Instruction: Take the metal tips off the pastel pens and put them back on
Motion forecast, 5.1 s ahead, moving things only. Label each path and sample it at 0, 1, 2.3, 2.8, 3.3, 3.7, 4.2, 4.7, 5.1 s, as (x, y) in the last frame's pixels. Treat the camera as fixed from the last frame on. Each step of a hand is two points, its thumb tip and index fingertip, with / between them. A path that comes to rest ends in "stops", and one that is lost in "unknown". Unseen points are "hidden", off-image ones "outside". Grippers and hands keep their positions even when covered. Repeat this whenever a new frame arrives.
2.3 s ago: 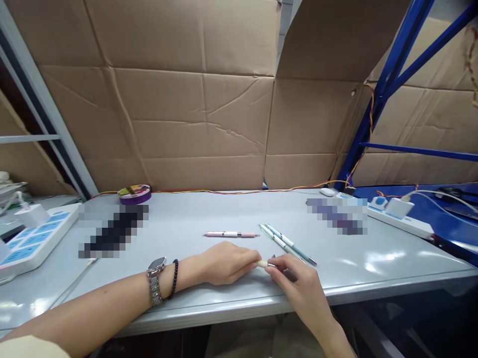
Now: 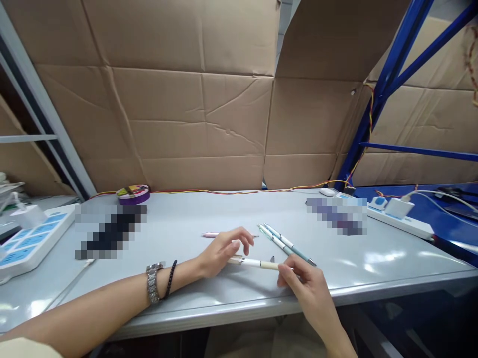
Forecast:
pastel yellow pen: (258, 263) (262, 255) (279, 241) (285, 239) (274, 235) stops
pastel pink pen: (215, 235) (215, 235) (215, 235) (215, 235) (215, 235) (243, 240) (251, 248) (251, 249) (252, 254)
metal pen tip: (273, 259) (273, 259) (273, 259) (273, 259) (273, 259) (271, 255) (271, 249) (272, 249) (264, 256)
left hand: (244, 239)/(253, 248) (243, 232)/(251, 234) unknown
right hand: (279, 262)/(285, 285) (286, 260)/(287, 276) (296, 249)/(298, 246) (300, 248)/(303, 249) (282, 252)/(279, 248) (273, 248)/(270, 254) (274, 248)/(269, 253) (274, 249)/(270, 251) (266, 258)/(262, 255)

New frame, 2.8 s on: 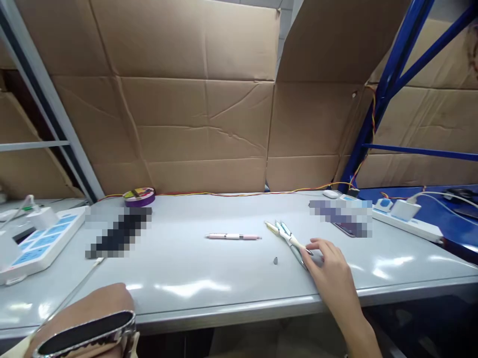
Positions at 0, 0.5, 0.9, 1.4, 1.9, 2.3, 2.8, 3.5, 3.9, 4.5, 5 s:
pastel yellow pen: (288, 240) (276, 236) stops
pastel pink pen: (233, 236) (233, 236) (246, 242) (255, 250) (255, 250) (255, 256) (256, 259) (256, 261) (256, 261) (251, 257) (252, 258)
metal pen tip: (276, 261) (276, 261) (274, 257) (274, 250) (275, 251) (267, 257) (264, 261) hidden hidden (279, 264) (277, 266)
right hand: (304, 250)/(307, 252) (285, 254)/(282, 250) (276, 249)/(273, 255) (277, 250)/(272, 255) (277, 250)/(273, 252) (269, 260)/(266, 257) (265, 259)/(263, 266) (266, 259)/(268, 270) (262, 262)/(264, 268) (268, 263)/(268, 268) (266, 264)/(263, 268)

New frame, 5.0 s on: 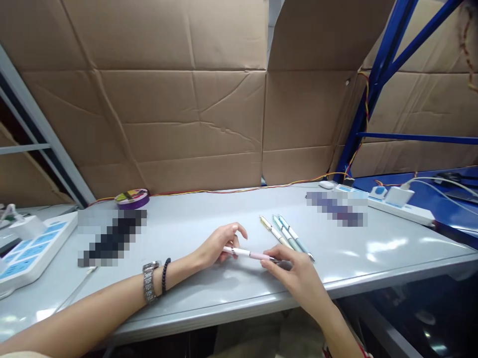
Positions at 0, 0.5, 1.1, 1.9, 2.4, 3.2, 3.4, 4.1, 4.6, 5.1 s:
pastel yellow pen: (278, 235) (278, 235) (278, 235) (252, 238) (233, 225) stops
pastel pink pen: (250, 254) (249, 256) (289, 226) (254, 231) (234, 219) (240, 222) (242, 223) (248, 251) (254, 254) (254, 261)
pastel green pen: (288, 236) (288, 236) (288, 236) (249, 228) (233, 215) (238, 219) (228, 223) stops
pastel blue pen: (295, 237) (295, 237) (295, 237) (247, 223) (231, 208) (236, 216) (217, 222) stops
left hand: (241, 227)/(246, 242) (241, 225)/(242, 246) (248, 242)/(247, 247) (243, 240)/(248, 243) (231, 231)/(236, 216) (230, 229)/(236, 219) (232, 230)/(233, 223) (251, 258)/(246, 250) (249, 255)/(249, 257) (249, 258)/(249, 261)
right hand: (265, 259)/(263, 263) (265, 259)/(263, 266) (299, 236)/(300, 236) (269, 239)/(262, 238) (245, 224)/(233, 211) (257, 220)/(243, 216) (257, 220)/(252, 221) (266, 242)/(273, 261) (263, 253)/(267, 267) (262, 259)/(263, 271)

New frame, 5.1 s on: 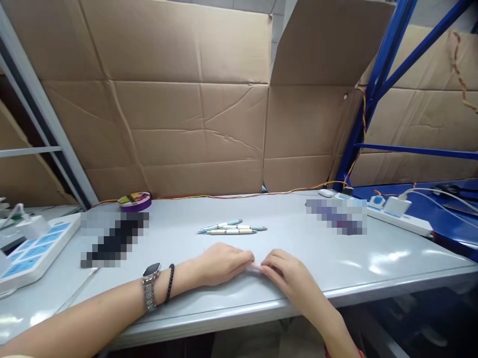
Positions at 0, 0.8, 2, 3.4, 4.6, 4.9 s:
pastel pink pen: (254, 266) (241, 263) (237, 256) (234, 242) stops
pastel green pen: (229, 228) (229, 228) (229, 228) (246, 225) (253, 264) (252, 263)
metal pen tip: hidden (265, 272) hidden (290, 254) stops
left hand: (249, 264)/(249, 267) (251, 271)/(229, 271) (246, 257)/(227, 268) (245, 244)/(248, 229) (253, 269)/(242, 270) (252, 269)/(242, 270)
right hand: (262, 265)/(263, 277) (262, 272)/(263, 277) (289, 245)/(299, 270) (264, 220)/(269, 229) (259, 266)/(259, 265) (260, 260)/(266, 279)

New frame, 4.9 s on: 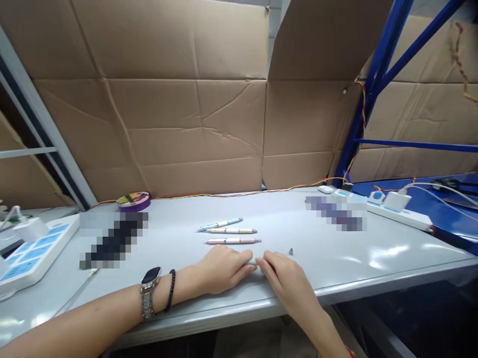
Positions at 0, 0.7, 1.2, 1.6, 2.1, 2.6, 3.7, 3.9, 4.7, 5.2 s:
pastel yellow pen: (232, 231) (232, 231) (232, 231) (232, 231) (232, 231) (235, 232) (255, 259) (254, 261) (247, 262) (245, 265)
pastel green pen: (252, 262) (251, 265) (242, 268) (236, 252) (203, 247) stops
metal pen tip: (263, 264) (261, 269) (260, 272) (302, 249) (298, 252) (295, 255) stops
metal pen tip: (255, 231) (255, 231) (255, 231) (255, 231) (255, 231) (251, 231) (262, 260) (261, 261) (257, 265) (258, 267)
left hand: (252, 267)/(242, 268) (253, 268)/(241, 270) (253, 271)/(231, 275) (248, 255)/(238, 258) (241, 235)/(243, 231) (231, 228)/(228, 232) (252, 263)/(248, 267) (252, 262)/(243, 268) (251, 266)/(236, 270) (254, 267)/(232, 273)
right hand: (260, 258)/(266, 277) (262, 262)/(266, 276) (263, 276)/(258, 275) (301, 242)/(309, 267) (290, 246)/(297, 262) (294, 245)/(304, 262) (260, 258)/(261, 262) (259, 260)/(265, 278) (261, 266)/(257, 268) (262, 271)/(257, 270)

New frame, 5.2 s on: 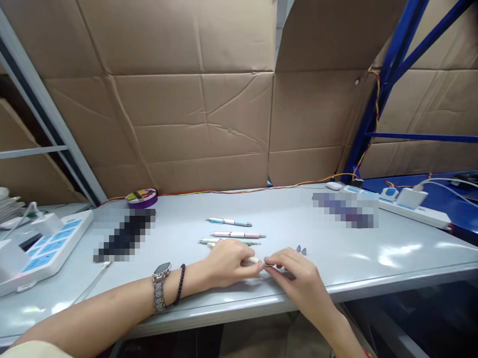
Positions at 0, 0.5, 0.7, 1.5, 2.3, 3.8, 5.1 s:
pastel yellow pen: (254, 261) (246, 255) (246, 251) (230, 249) stops
pastel blue pen: (229, 222) (229, 222) (229, 222) (231, 221) (267, 268) (264, 266) (256, 273)
metal pen tip: (267, 263) (305, 253) (305, 252) stops
left hand: (262, 263)/(240, 268) (259, 257)/(245, 258) (259, 255)/(248, 253) (223, 218)/(226, 220) (263, 273)/(257, 271) (262, 270)/(252, 275) (265, 278)/(245, 282)
right hand: (271, 267)/(265, 266) (306, 245)/(313, 273) (309, 238)/(311, 252) (310, 236)/(314, 258) (284, 259)/(293, 288) (272, 259)/(283, 283) (273, 275)/(276, 282)

